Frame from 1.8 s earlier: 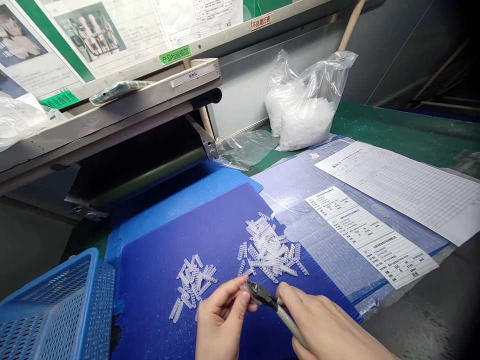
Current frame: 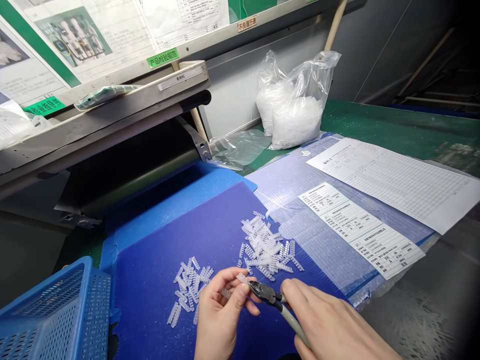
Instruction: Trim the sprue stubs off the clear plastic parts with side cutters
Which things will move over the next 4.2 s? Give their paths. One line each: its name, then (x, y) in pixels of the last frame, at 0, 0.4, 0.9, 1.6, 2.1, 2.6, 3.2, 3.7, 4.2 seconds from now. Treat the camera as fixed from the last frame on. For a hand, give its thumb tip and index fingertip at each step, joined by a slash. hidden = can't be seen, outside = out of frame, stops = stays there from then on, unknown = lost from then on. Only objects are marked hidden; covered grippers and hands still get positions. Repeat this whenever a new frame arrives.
side cutters with grey handles: (281, 306) (288, 287) (276, 299) (292, 286) (279, 291) (279, 305) (278, 304) (292, 288) (299, 310)
clear ribbed plastic part: hidden hidden hidden (243, 244) (233, 278) (238, 282) (242, 282) (244, 282) (261, 289)
left hand: (249, 280)/(247, 272) (246, 276)/(244, 270) (253, 279)/(251, 273) (246, 248)/(244, 251) (244, 273)/(241, 273) (246, 279)/(247, 276) (252, 281)/(252, 278) (250, 279)/(250, 277) (268, 287)/(265, 283)
right hand: (314, 334)/(285, 314) (306, 309)/(290, 299) (306, 325)/(280, 309) (313, 306)/(299, 300) (295, 309)/(281, 302) (304, 326)/(286, 317) (313, 330)/(285, 316) (313, 311)/(291, 298) (330, 330)/(307, 320)

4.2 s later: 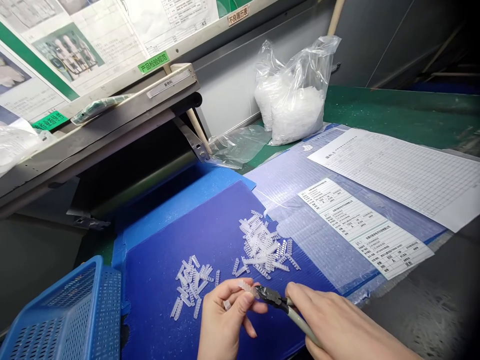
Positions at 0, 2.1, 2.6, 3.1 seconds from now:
side cutters with grey handles: (287, 309) hidden (278, 316) (279, 313)
left hand: (254, 287)/(254, 283) (244, 284)/(243, 275) (249, 288)/(246, 284) (251, 286)/(249, 281)

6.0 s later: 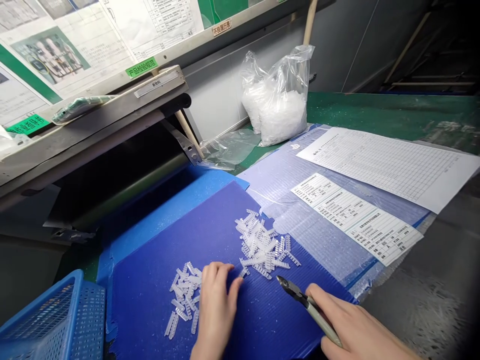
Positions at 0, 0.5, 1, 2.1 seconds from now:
side cutters with grey handles: hidden (290, 304) (288, 317) (290, 319)
clear ribbed plastic part: (244, 272) (250, 291) (242, 290) (250, 290)
left hand: (234, 275)/(235, 268) (259, 294)/(247, 293) (251, 292)/(248, 286) (262, 295)/(257, 289)

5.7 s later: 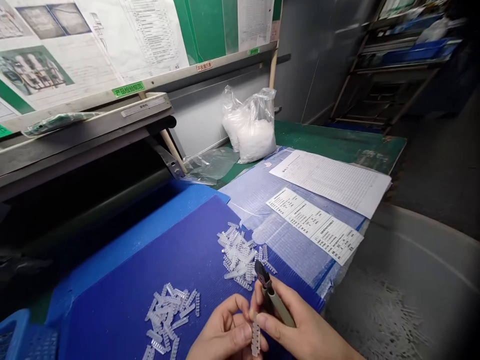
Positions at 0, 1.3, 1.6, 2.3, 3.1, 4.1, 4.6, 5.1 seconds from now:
side cutters with grey handles: (270, 293) hidden (271, 325) (267, 317) hidden (265, 319) (269, 314) (267, 314)
clear ribbed plastic part: (256, 338) (231, 303) (233, 301) (235, 299) hidden hidden hidden hidden
left hand: (251, 322)/(250, 317) (238, 302)/(228, 295) (242, 302)/(230, 294) (243, 300)/(233, 292) (197, 294)/(198, 280) (230, 291)/(229, 285) (236, 292)/(233, 287) (242, 296)/(239, 291)

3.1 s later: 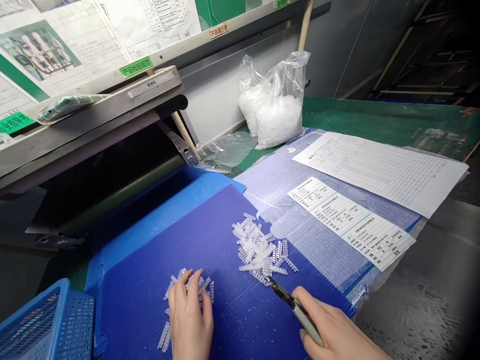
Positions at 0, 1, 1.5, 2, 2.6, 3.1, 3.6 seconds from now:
side cutters with grey handles: hidden (286, 323) (291, 318) (288, 318) (285, 319) (298, 295) (294, 303)
clear ribbed plastic part: hidden (246, 290) (253, 297) (253, 295) (253, 294) hidden hidden
clear ribbed plastic part: hidden hidden hidden hidden hidden (235, 292) (243, 305)
left hand: (212, 285)/(212, 271) (248, 291)/(247, 284) (255, 294)/(251, 287) (262, 300)/(257, 292) (262, 301)/(259, 294) (236, 290)/(234, 285) (248, 303)/(244, 293)

